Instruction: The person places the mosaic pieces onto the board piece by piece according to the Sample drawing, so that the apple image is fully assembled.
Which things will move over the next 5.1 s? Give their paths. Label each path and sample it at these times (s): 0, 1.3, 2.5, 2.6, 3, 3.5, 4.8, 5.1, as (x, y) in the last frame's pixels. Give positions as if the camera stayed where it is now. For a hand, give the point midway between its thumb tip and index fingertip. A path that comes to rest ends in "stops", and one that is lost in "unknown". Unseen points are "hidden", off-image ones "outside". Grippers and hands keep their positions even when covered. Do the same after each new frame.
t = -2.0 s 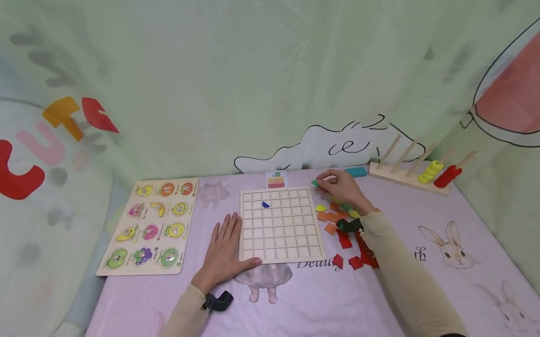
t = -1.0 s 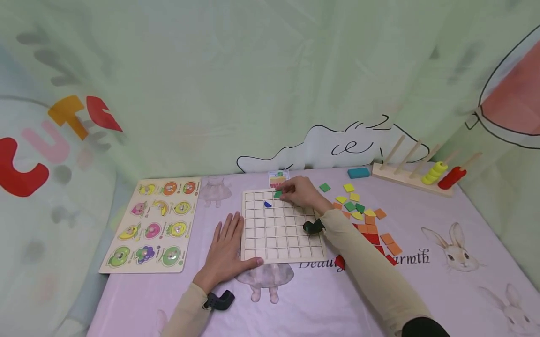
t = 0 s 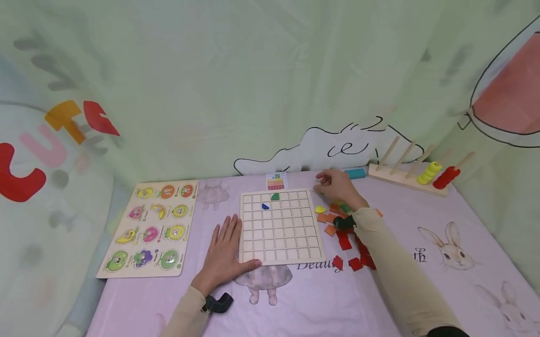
green square mosaic piece: (321, 188) (293, 185) (283, 196) stops
green rounded mosaic piece: (356, 208) (356, 208) (356, 208) (356, 208) (356, 208) (355, 210) (303, 191) (286, 202)
right hand: (326, 183) (307, 186) (299, 194) (303, 192) (349, 195) (368, 208) (319, 191) (300, 198)

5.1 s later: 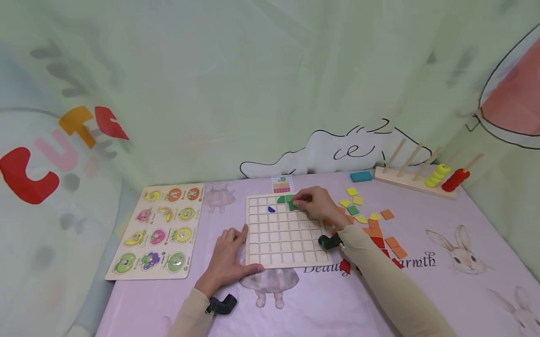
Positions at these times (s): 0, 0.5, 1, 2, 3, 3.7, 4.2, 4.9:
green rounded mosaic piece: (353, 210) (353, 210) (353, 210) (351, 209) (332, 200) (284, 202) (280, 207) (280, 207)
right hand: (306, 201) (305, 203) (304, 205) (364, 209) (344, 201) (298, 204) (293, 208) (299, 204)

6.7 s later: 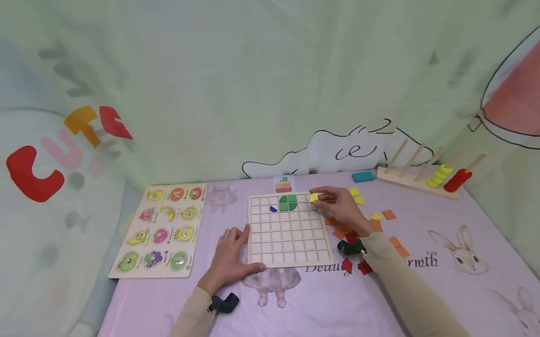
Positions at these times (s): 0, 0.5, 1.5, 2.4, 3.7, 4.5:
yellow mosaic piece: (314, 198) (282, 201) (255, 218) stops
yellow mosaic piece: (354, 191) (354, 191) (354, 191) hidden (308, 193) (265, 216)
right hand: (324, 197) (294, 202) (269, 216) (340, 188) (322, 193) (279, 215)

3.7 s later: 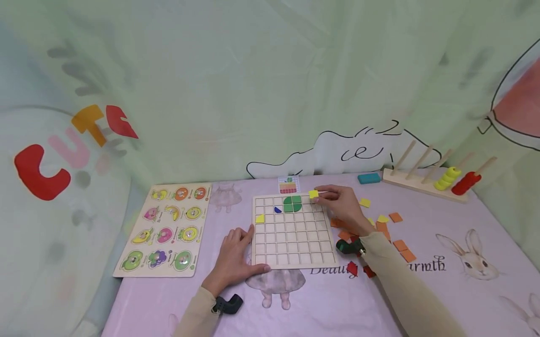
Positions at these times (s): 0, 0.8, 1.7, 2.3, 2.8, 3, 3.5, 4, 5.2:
yellow mosaic piece: (314, 194) (270, 216) stops
yellow mosaic piece: (351, 204) (351, 204) (351, 204) (351, 204) (350, 201) (350, 201) (351, 200) (321, 200) (279, 218)
right hand: (327, 194) (284, 216) (296, 211) (371, 198) (361, 203) (360, 203) (360, 199) (333, 201) (293, 220)

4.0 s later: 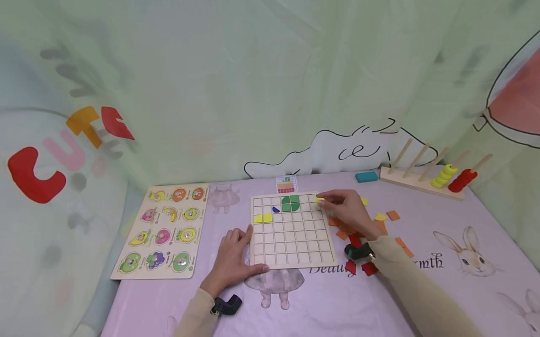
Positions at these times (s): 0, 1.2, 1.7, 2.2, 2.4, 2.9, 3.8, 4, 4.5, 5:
yellow mosaic piece: (319, 199) (277, 217) stops
yellow mosaic piece: (366, 220) (366, 220) (366, 220) (366, 220) (366, 220) (365, 220) (315, 210) (299, 211) (287, 216) (286, 217)
right hand: (330, 200) (291, 219) (291, 220) (332, 207) (362, 210) (377, 220) (329, 209) (313, 212) (301, 216) (301, 216)

